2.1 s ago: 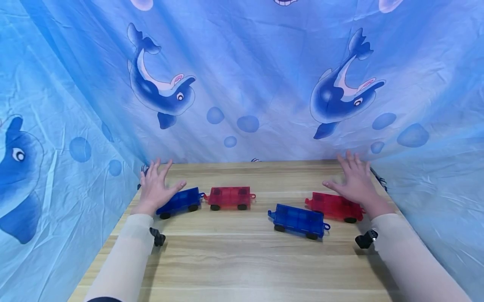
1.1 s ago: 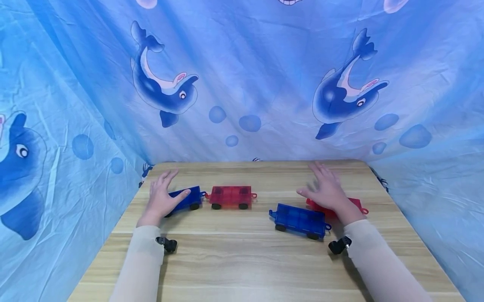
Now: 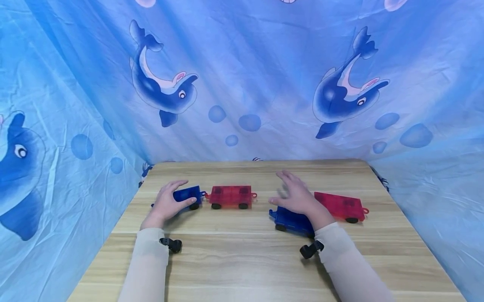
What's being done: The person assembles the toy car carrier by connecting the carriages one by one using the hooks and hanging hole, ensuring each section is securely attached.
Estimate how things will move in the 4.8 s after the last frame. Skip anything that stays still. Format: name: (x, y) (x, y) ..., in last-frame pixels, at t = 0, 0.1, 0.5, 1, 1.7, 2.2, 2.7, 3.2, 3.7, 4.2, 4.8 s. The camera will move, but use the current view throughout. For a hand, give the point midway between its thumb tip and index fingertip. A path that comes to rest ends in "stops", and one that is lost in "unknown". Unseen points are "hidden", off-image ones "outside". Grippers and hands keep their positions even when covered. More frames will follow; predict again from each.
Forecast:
blue toy carriage: (184, 196) (184, 196) (184, 196) (182, 197) (185, 196) (186, 195) (190, 193) stops
left hand: (185, 191) (186, 192) (185, 193) (185, 193) (189, 196) (189, 195) (195, 193) (198, 192) (198, 188) (199, 190) (197, 193)
right hand: (269, 186) (267, 187) (255, 190) (245, 193) (237, 198) (240, 201) (241, 202) (243, 202) (243, 198) stops

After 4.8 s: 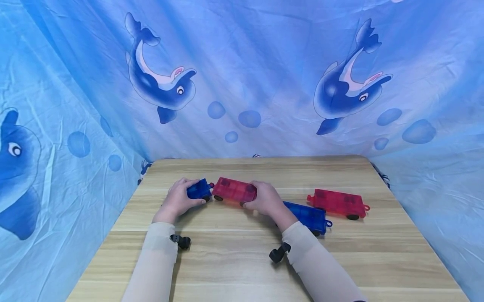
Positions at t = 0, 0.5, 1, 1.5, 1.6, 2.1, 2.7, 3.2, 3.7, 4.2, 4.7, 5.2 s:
blue toy carriage: (194, 191) (192, 194) (191, 194) (191, 194) (190, 195) (191, 194) (183, 198) stops
blue toy carriage: (306, 217) (306, 217) (306, 217) (306, 217) (306, 217) (306, 217) (306, 217) (291, 218) (290, 217) (288, 213) (286, 210) (285, 208)
left hand: (197, 191) (196, 193) (194, 193) (194, 194) (194, 194) (196, 191) (210, 184) (231, 186) (242, 196) stops
right hand: (241, 196) (240, 198) (240, 200) (240, 201) (240, 201) (241, 197) (256, 200) (274, 210) (283, 219) (279, 215) (277, 210) (275, 209)

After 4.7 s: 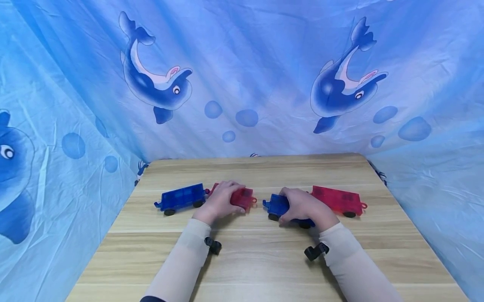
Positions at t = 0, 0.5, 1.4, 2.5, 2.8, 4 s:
blue toy carriage: (284, 209) (282, 207) (276, 205) stops
right hand: (275, 210) (273, 208) (266, 206) (265, 207) (265, 207) (268, 204)

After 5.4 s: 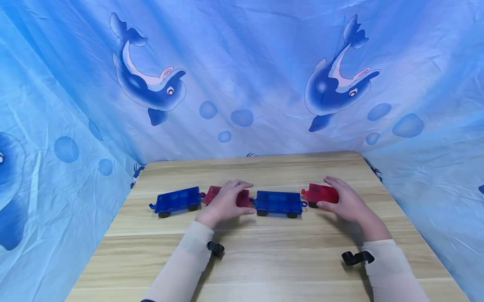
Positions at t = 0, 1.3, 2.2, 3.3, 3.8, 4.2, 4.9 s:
left hand: (250, 200) (287, 206) stops
right hand: (318, 193) (323, 200) (324, 202) (321, 206) stops

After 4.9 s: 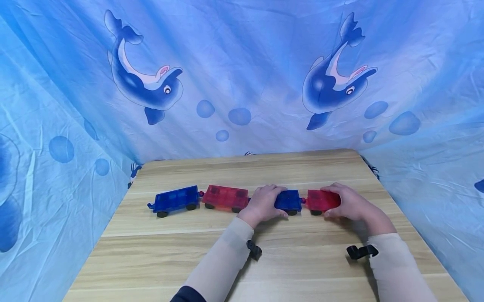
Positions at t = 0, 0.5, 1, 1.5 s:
right hand: (320, 203) (319, 196) (319, 196) (316, 193)

